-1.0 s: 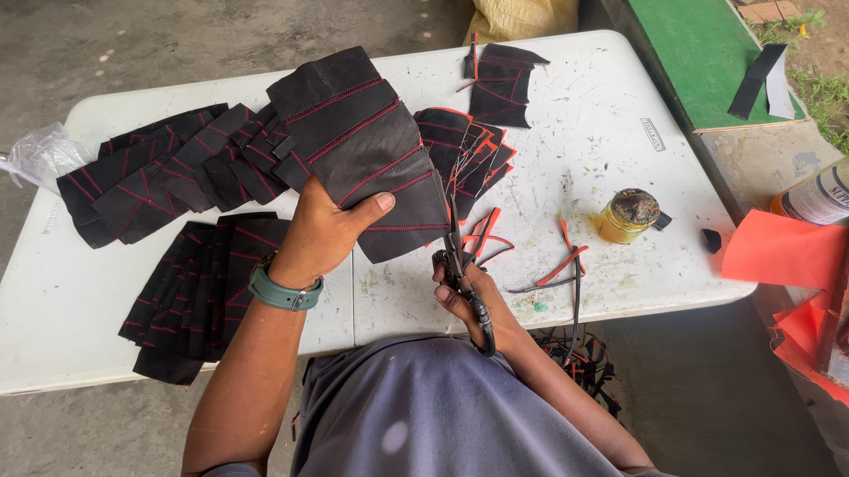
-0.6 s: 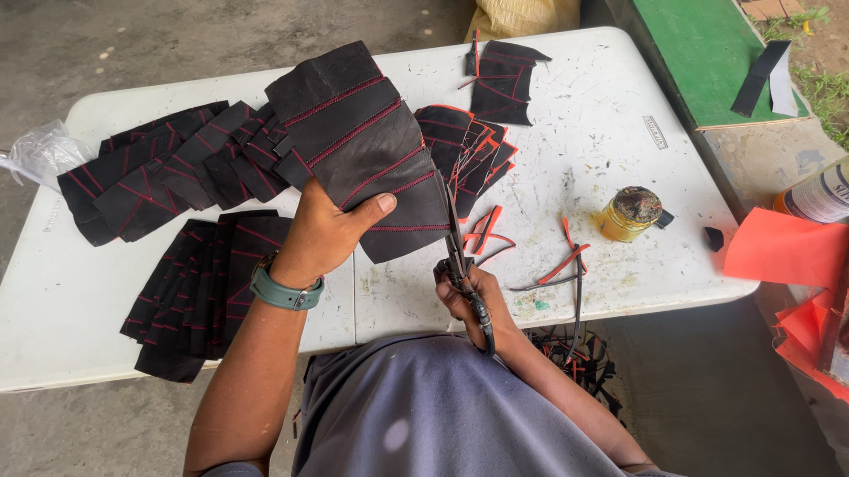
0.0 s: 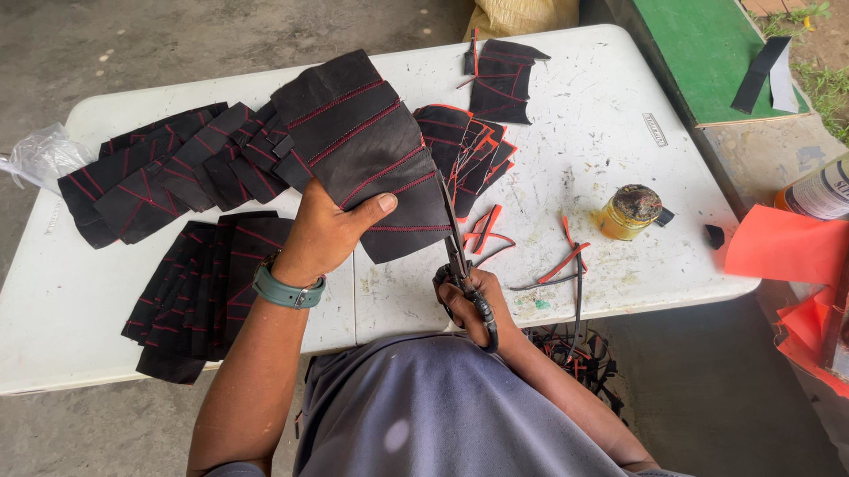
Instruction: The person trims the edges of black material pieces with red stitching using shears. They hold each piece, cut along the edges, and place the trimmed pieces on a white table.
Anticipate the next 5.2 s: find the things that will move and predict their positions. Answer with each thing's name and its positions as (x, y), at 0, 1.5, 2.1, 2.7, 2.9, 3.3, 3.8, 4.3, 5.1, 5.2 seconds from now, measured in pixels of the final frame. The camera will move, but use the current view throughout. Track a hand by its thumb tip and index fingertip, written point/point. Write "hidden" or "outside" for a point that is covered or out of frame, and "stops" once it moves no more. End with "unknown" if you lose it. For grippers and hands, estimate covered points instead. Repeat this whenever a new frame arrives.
black piece with red stitching: (363, 155) (388, 179) (394, 194) (392, 192) (393, 195) (405, 211) (413, 216) (407, 215) (417, 227) (417, 226)
left hand: (392, 201)/(388, 163) (396, 205)/(392, 170) (404, 218)/(402, 185) (403, 213)/(401, 181) (404, 213)/(401, 182) (411, 229)/(412, 200) (421, 234)/(424, 208) (409, 202)/(406, 173) (416, 212)/(419, 188) (416, 211)/(420, 188)
right hand: (442, 289)/(448, 301) (443, 288)/(447, 296) (449, 292)/(447, 283) (447, 288)/(450, 295) (441, 286)/(448, 300) (446, 283)/(453, 291) (448, 277)/(451, 294) (451, 286)/(440, 256) (456, 273)/(450, 283) (457, 272)/(452, 285)

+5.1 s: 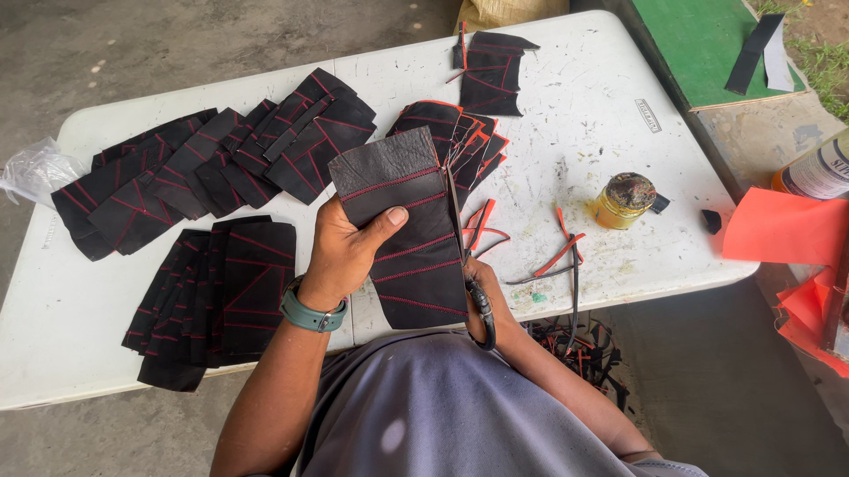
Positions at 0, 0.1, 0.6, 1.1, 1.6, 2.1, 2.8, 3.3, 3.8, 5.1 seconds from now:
black-handled metal shears: (466, 266) (466, 266) (465, 264) (468, 265) (468, 260) (471, 256) (489, 245) (509, 236) (510, 239) (484, 207)
black piece with red stitching: (405, 228) (405, 227) (405, 229) (415, 245) (422, 259) (429, 268) (404, 245) (364, 265) (267, 301) (258, 305)
black stitched piece with orange edges: (424, 125) (424, 125) (424, 125) (424, 125) (424, 125) (424, 125) (424, 125) (424, 125) (424, 125) (245, 171)
left hand: (403, 213)/(405, 188) (404, 212)/(406, 188) (397, 197)/(397, 167) (409, 213)/(409, 188) (415, 229)/(419, 203) (421, 237)/(427, 212) (395, 220)/(389, 192) (309, 278)/(304, 247) (323, 259)/(303, 243) (386, 209)/(381, 177)
right hand: (450, 271)/(445, 282) (451, 270)/(447, 283) (451, 273)/(445, 280) (451, 269)/(443, 277) (447, 276)/(438, 263) (453, 269)/(445, 260) (461, 281)/(458, 252) (483, 262)/(482, 266) (485, 255)/(484, 265) (455, 226)/(445, 242)

